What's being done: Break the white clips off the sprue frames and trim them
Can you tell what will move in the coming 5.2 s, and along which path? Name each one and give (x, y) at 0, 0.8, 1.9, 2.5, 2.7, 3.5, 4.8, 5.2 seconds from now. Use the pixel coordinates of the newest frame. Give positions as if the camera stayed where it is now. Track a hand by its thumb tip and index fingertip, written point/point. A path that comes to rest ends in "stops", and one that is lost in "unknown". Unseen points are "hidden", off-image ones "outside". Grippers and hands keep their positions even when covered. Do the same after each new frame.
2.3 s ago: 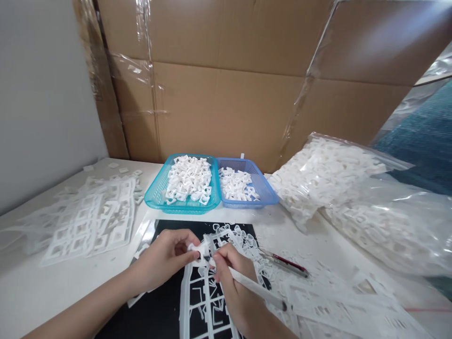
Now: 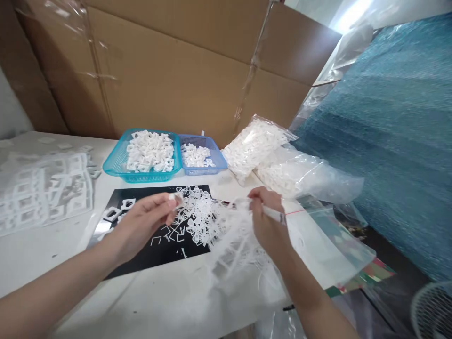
white-handled craft knife: (272, 213) (366, 181) hidden (256, 219) (242, 218) (189, 250) (203, 232) (211, 231)
white sprue frame: (233, 240) (250, 221) (257, 240) (262, 234) stops
white square clip: (174, 199) (197, 223) hidden (174, 217) (162, 221) (155, 222) (158, 219) (160, 213)
left hand: (178, 199)/(169, 219) (207, 225)/(199, 235) (265, 210)/(262, 210) (177, 220)/(181, 211) (168, 227)/(171, 212) (166, 228)/(156, 220) (157, 211)/(169, 224) (161, 216)/(170, 211)
right hand: (255, 200)/(246, 200) (288, 171)/(282, 169) unknown

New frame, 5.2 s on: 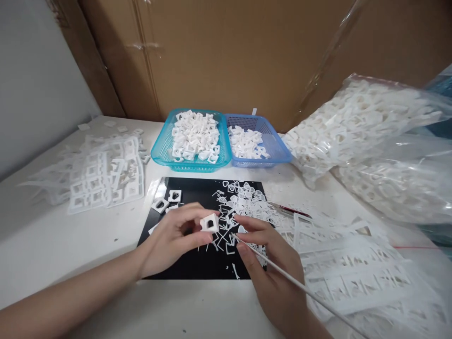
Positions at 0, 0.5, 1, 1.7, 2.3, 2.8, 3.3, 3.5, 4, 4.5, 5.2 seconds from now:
white-handled craft knife: (297, 283) (283, 268) (283, 258) (275, 273) (286, 253) (316, 273) (286, 268) (282, 260) (283, 278) (267, 279) (286, 283)
white square clip: (174, 196) (174, 196) (193, 211) (216, 227) (217, 230) (219, 222) hidden hidden hidden hidden hidden
white square clip: (172, 208) (172, 208) (172, 208) (172, 208) (172, 208) (172, 208) (172, 208) (172, 208) (218, 222) (221, 229) (214, 237)
left hand: (212, 229)/(221, 219) (182, 161)/(178, 141) (192, 205)/(195, 207) (217, 222)/(223, 220) (216, 242)/(225, 223) (216, 230)/(221, 212) (188, 158)/(188, 141) (185, 202)/(188, 192) (220, 220)/(227, 226) (220, 220)/(231, 220) (220, 214)/(223, 237)
right hand: (243, 241)/(237, 241) (246, 237)/(243, 240) (238, 232)/(236, 237) (230, 248)/(228, 244) (237, 240)/(230, 243) (258, 224)/(253, 224) (248, 232)/(244, 231) (246, 228)/(242, 226) (244, 246)/(240, 241) (240, 246)/(231, 237) (230, 258)/(229, 258)

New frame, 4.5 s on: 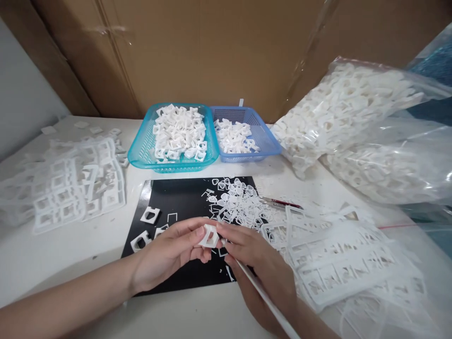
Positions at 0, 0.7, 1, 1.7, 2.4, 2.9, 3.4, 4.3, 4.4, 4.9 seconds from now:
white-handled craft knife: (260, 290) (280, 293) (282, 275) (294, 291) (270, 298) (265, 290) (241, 300) (289, 278) (294, 276) (284, 278)
white square clip: (209, 236) (202, 246) (208, 248) (208, 250) (212, 240) (207, 240) (207, 239) (205, 233) stops
left hand: (207, 227)/(220, 224) (208, 218)/(214, 242) (203, 252)/(219, 244) (205, 251)/(223, 251) (211, 239)/(223, 219) (208, 238)/(219, 221) (212, 239)/(223, 220) (214, 238)/(217, 225) (216, 245)/(215, 225) (209, 240)/(217, 221)
right hand: (230, 253)/(218, 247) (220, 269)/(218, 270) (224, 268)/(220, 268) (230, 259)/(217, 264) (221, 255)/(210, 261) (217, 247)/(206, 235) (213, 253)/(201, 250) (237, 242)/(231, 244) (238, 242)/(233, 244) (231, 247)/(225, 248)

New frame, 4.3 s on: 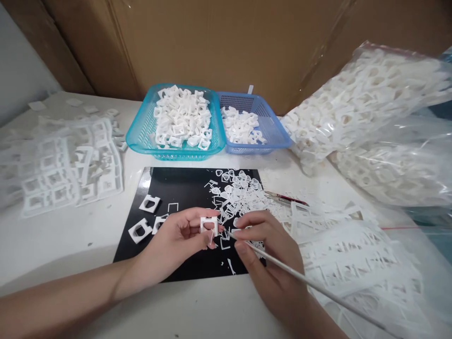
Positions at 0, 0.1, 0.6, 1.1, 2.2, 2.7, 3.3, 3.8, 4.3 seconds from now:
white-handled craft knife: (304, 279) (309, 278) (299, 280) (283, 286) (229, 161) (257, 201) (314, 283) (294, 277) (289, 291)
white square clip: (209, 226) (207, 225) (210, 226) (215, 234) hidden hidden hidden hidden hidden
white square clip: (160, 224) (160, 224) (160, 224) (160, 224) (160, 224) (171, 229) (213, 232) (215, 233) (216, 235)
left hand: (218, 231)/(221, 217) (219, 239)/(219, 218) (213, 233)/(221, 213) (209, 233)/(226, 216) (200, 288)/(231, 278) (169, 241)/(178, 227) (207, 224)/(226, 221) (211, 228)/(223, 222) (215, 228)/(230, 237)
right hand: (244, 237)/(239, 239) (245, 237)/(240, 239) (238, 243)/(233, 244) (229, 239)/(223, 245) (205, 132)/(212, 137) unknown

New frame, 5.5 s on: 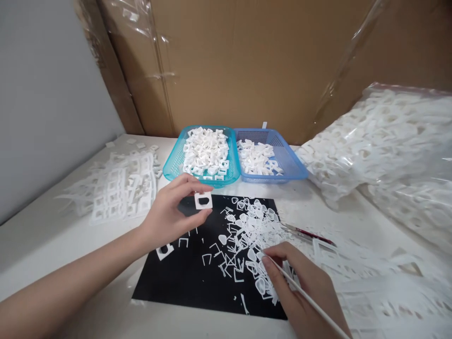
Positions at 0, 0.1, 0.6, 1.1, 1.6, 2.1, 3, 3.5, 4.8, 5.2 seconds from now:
white-handled craft knife: (304, 295) (301, 293) (290, 299) (318, 336) (316, 334) (315, 333) (354, 336) outside outside (315, 328)
white square clip: (203, 200) (203, 190) hidden hidden hidden hidden hidden hidden hidden hidden
white square clip: hidden hidden (173, 229) (230, 254) (233, 258) (233, 257) (235, 262) (234, 268) (232, 273) (234, 274)
left hand: (210, 207)/(215, 193) (208, 192)/(213, 181) (179, 236)/(168, 233) (229, 249)/(248, 266) (232, 250)/(241, 275) (232, 249)/(242, 274) (234, 253)/(249, 243) (230, 255)/(240, 241) (228, 261)/(240, 242) (227, 259)/(239, 243)
right hand: (266, 257)/(265, 259) (266, 258)/(266, 262) (262, 268)/(259, 267) (257, 284)/(255, 291) (250, 284)/(245, 287) (250, 285)/(245, 288) (277, 262)/(273, 263) (250, 277)/(240, 278) (240, 285)/(226, 272) (246, 276)/(238, 273)

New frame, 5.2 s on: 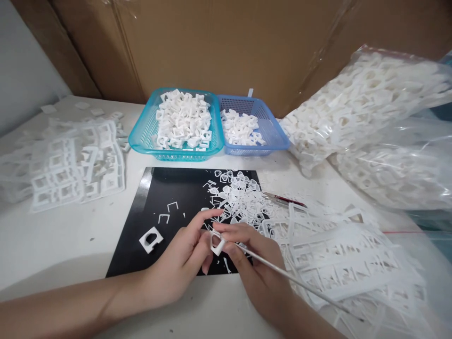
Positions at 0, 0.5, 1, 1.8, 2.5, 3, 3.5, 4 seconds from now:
white-handled craft knife: (293, 279) (276, 278) (243, 294) (273, 286) (288, 250) (266, 291) (287, 277) (288, 266)
white square clip: (217, 242) (216, 241) (214, 245) (217, 234) (207, 233) (208, 235) (207, 241) (209, 235)
left hand: (210, 230)/(221, 214) (209, 230)/(221, 215) (210, 233)/(223, 217) (213, 239)/(220, 228) (216, 232)/(203, 233) (217, 236)/(208, 236) (219, 241)/(212, 239) (220, 239)/(212, 235)
right hand: (229, 243)/(221, 241) (229, 243)/(219, 242) (225, 253)/(208, 245) (249, 233)/(240, 222) (234, 235)/(230, 238) (233, 245)/(219, 238) (244, 223)/(232, 214) (243, 224)/(235, 222)

